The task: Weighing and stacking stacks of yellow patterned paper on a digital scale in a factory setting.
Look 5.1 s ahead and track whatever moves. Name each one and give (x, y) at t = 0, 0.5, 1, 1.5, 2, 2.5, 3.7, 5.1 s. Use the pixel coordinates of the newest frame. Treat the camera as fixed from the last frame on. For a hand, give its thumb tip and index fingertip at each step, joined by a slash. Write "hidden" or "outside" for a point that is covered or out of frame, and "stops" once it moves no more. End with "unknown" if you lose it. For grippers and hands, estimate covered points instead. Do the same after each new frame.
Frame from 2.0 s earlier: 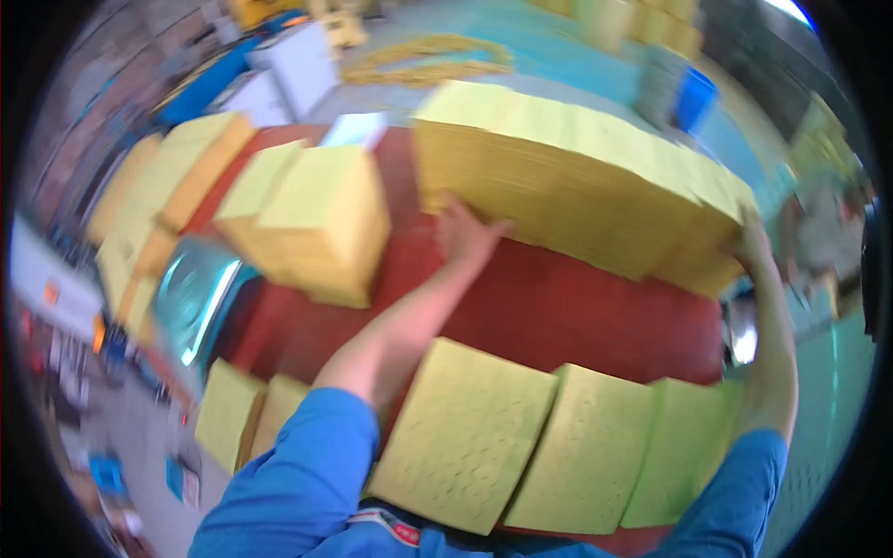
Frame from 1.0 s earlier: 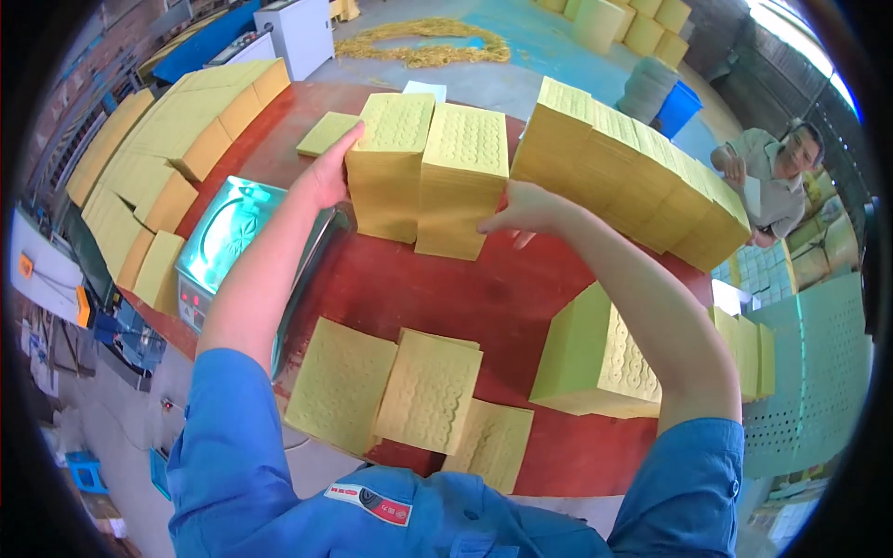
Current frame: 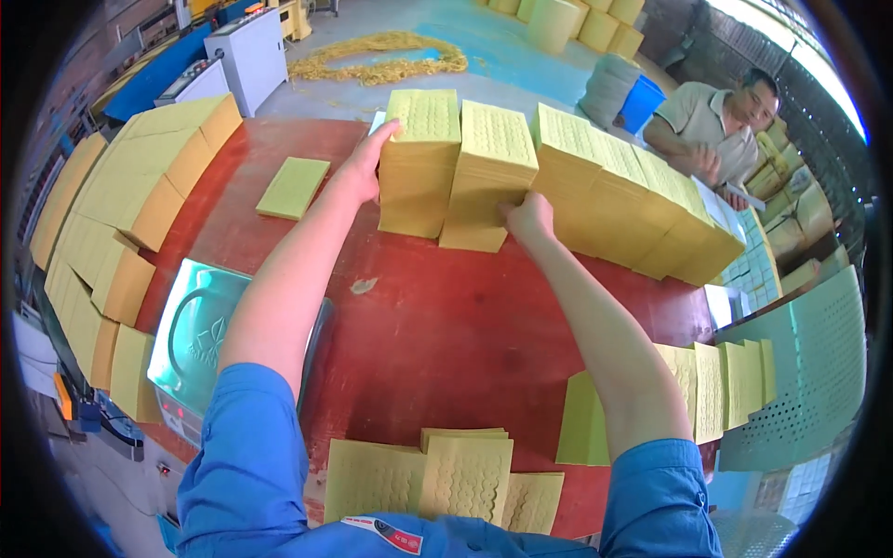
tall yellow paper stack: (488, 174) (514, 167) (497, 180) stops
row of yellow paper stacks: (695, 393) (695, 393) (695, 393) (695, 393) (695, 393) (697, 383) (669, 292) (669, 292)
left hand: (400, 121)/(415, 139) (403, 171)/(390, 161) (359, 219)/(342, 201) (484, 471)/(519, 389) (560, 479)/(534, 421) (561, 451)/(552, 426) (522, 455)/(505, 420) (109, 381)/(112, 369)
right hand: (498, 209)/(513, 203) (486, 222)/(492, 223) (419, 223)/(441, 196) (822, 365)/(828, 349) (758, 407)/(749, 399) (736, 394)/(729, 382) (704, 376)/(706, 357) (280, 530)/(269, 527)

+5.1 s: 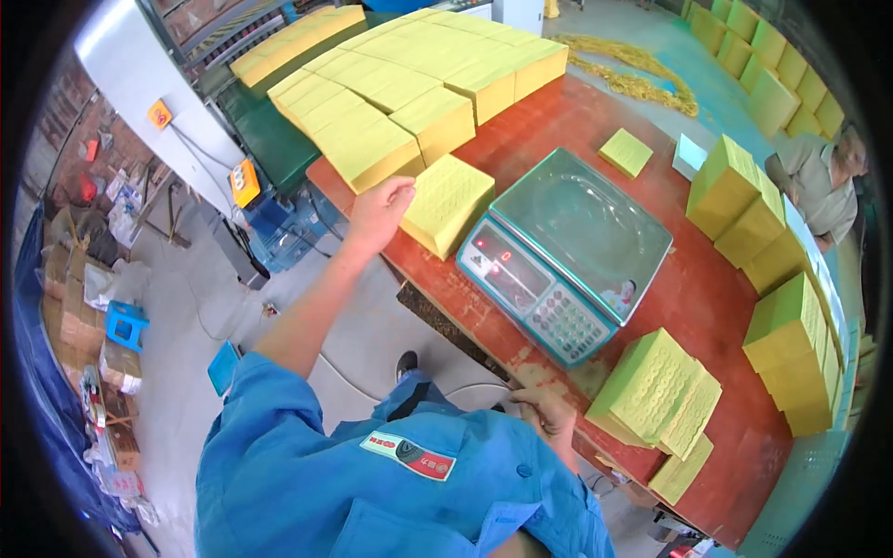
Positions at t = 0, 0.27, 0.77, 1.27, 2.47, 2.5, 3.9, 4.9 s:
embossed yellow paper stack: (446, 204) (446, 204) (407, 249) (395, 258) (657, 367) (658, 367) (680, 388) (652, 419)
left hand: (417, 191)/(416, 185) (481, 181)/(485, 162) (399, 212)/(407, 181) (358, 248)/(378, 249) (637, 353)/(638, 343) (639, 353)/(639, 343) (689, 388)/(667, 375) (616, 421)/(650, 347)
right hand: (524, 406)/(519, 399) (445, 368)/(444, 360) (419, 290)/(408, 284) (395, 286)/(406, 283) (652, 463)/(657, 456) (651, 462)/(656, 455) (699, 424)/(718, 398) (655, 438)/(659, 400)

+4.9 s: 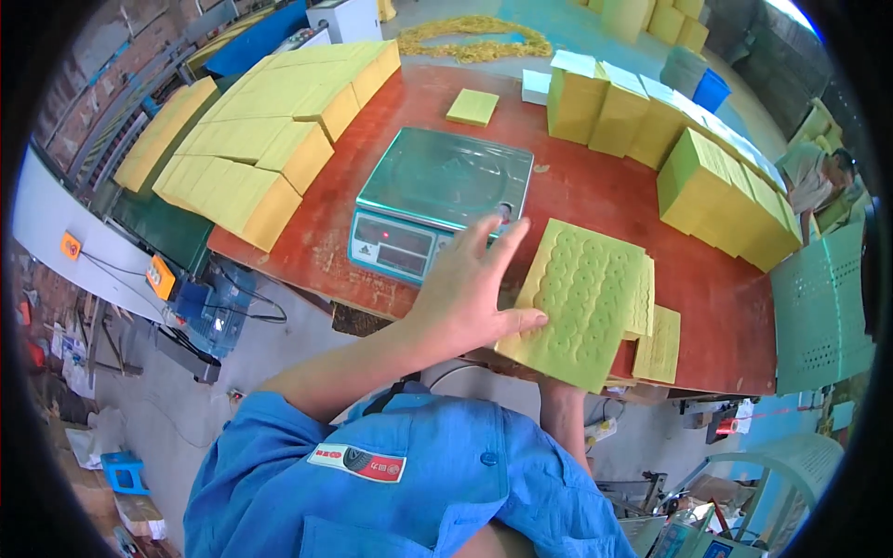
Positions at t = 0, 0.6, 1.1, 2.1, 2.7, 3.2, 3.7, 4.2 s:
embossed yellow paper stack: (575, 303) (494, 151) (453, 190) stops
embossed yellow paper stack: (572, 307) (572, 307) (572, 307) (513, 343) (542, 332) (537, 318) (567, 329) (508, 137)
left hand: (534, 317)/(526, 237) (451, 167)/(483, 166) (437, 261)/(462, 289) (496, 314)/(503, 308) (504, 311)/(514, 300) (500, 327)/(504, 298) (531, 324)/(535, 286) (459, 85)/(486, 107)
right hand: (599, 323)/(584, 290) (466, 135)/(474, 128) (502, 179)/(518, 157) (545, 369)/(529, 363) (559, 346)/(574, 336) (542, 373)/(574, 329) (548, 386)/(561, 351) (570, 197)/(531, 167)

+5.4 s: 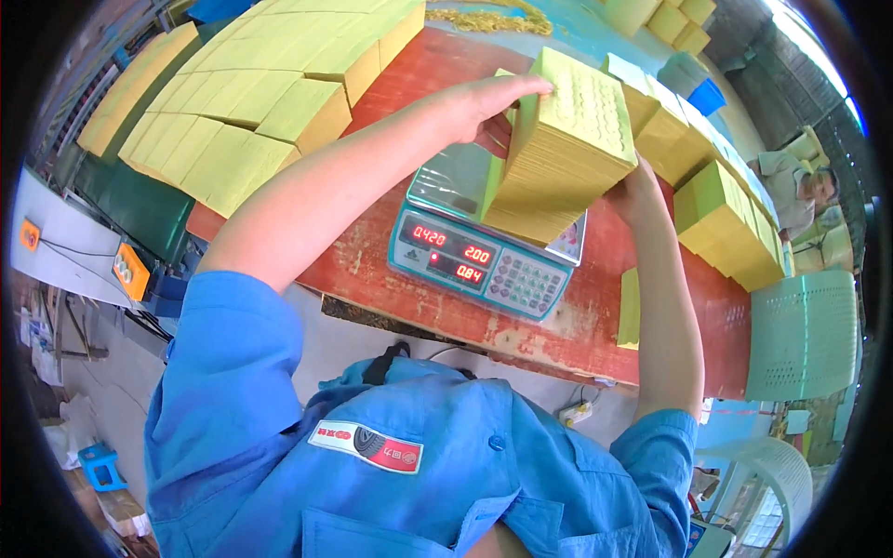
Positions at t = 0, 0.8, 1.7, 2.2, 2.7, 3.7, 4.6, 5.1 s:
short embossed yellow paper stack: (629, 307) (629, 307) (629, 307) (629, 307) (629, 307) (587, 310) (618, 333) (630, 338)
left hand: (559, 87)/(545, 107) (541, 91)/(527, 109) (290, 195)/(294, 198) (330, 179)/(341, 178) (601, 337)/(608, 322) (604, 287)/(596, 263) (597, 331)/(596, 312) (630, 350)/(619, 332)
right hand: (619, 132)/(600, 131) (603, 134)/(578, 146) (633, 306)/(622, 295) (629, 322)/(618, 311) (569, 379)/(559, 369) (591, 387)/(579, 381) (631, 372)/(637, 358) (639, 361)/(635, 351)

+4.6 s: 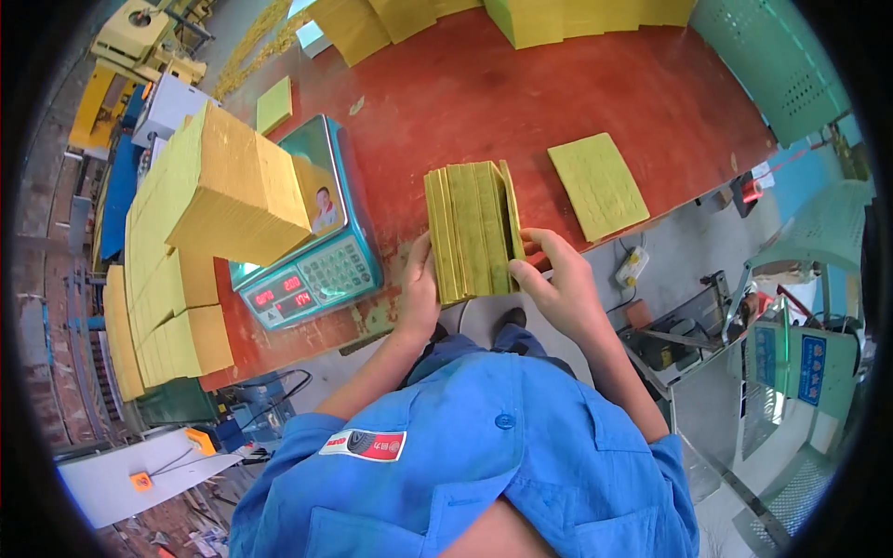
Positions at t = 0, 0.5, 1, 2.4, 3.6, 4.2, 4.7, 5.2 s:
short embossed yellow paper stack: (473, 232) (490, 225) (500, 229) (457, 206) (474, 207) stops
left hand: (444, 250)/(442, 225) (487, 246)/(478, 227) (463, 238)/(464, 217) (481, 280)/(461, 219) (234, 114)/(234, 115) (302, 124)/(303, 119) (143, 326)/(141, 313) (494, 256)/(490, 231)
right hand: (516, 266)/(526, 237) (522, 244)/(523, 227) (540, 241)/(531, 226) (514, 210)/(503, 195) (503, 296)/(500, 300) (483, 307)/(483, 308) (459, 302)/(461, 304) (479, 323)/(479, 316)

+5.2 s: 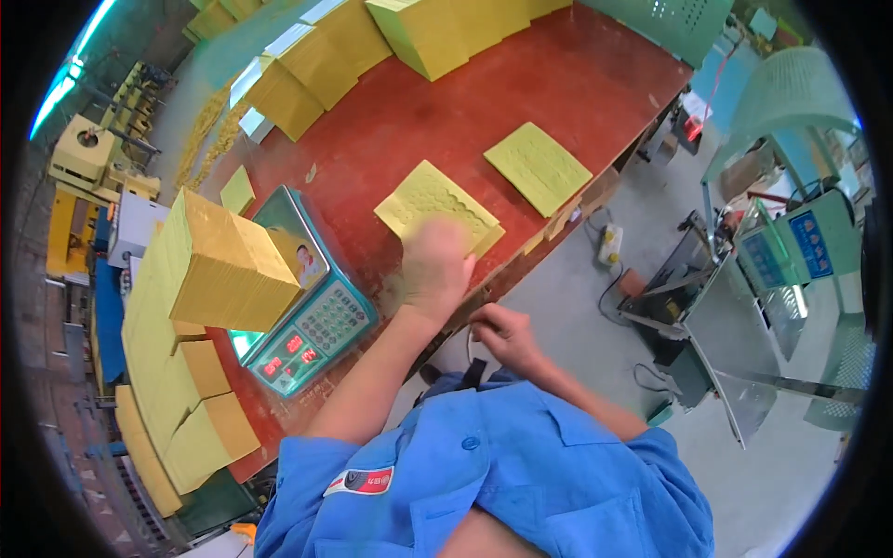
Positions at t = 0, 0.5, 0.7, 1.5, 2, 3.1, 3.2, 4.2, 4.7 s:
thin bundle of yellow sheets: hidden (420, 199) (442, 244) (426, 303) (433, 282) (227, 379) (226, 376) (184, 218) (183, 223)
left hand: (469, 259)/(458, 237) (435, 248)/(429, 237) (446, 297)/(442, 281) (393, 330)/(389, 314) (407, 334)/(393, 325) (198, 452)/(190, 399) (217, 450)/(206, 397) (162, 236)/(171, 245) (162, 240)/(170, 246)
right hand: (478, 328)/(476, 321) (526, 277)/(514, 278) (470, 247)/(455, 246) (439, 307)/(419, 288) (455, 301)/(435, 276) (241, 344)/(221, 338) (241, 340)/(223, 332) (194, 193)/(205, 193) (192, 198)/(205, 196)

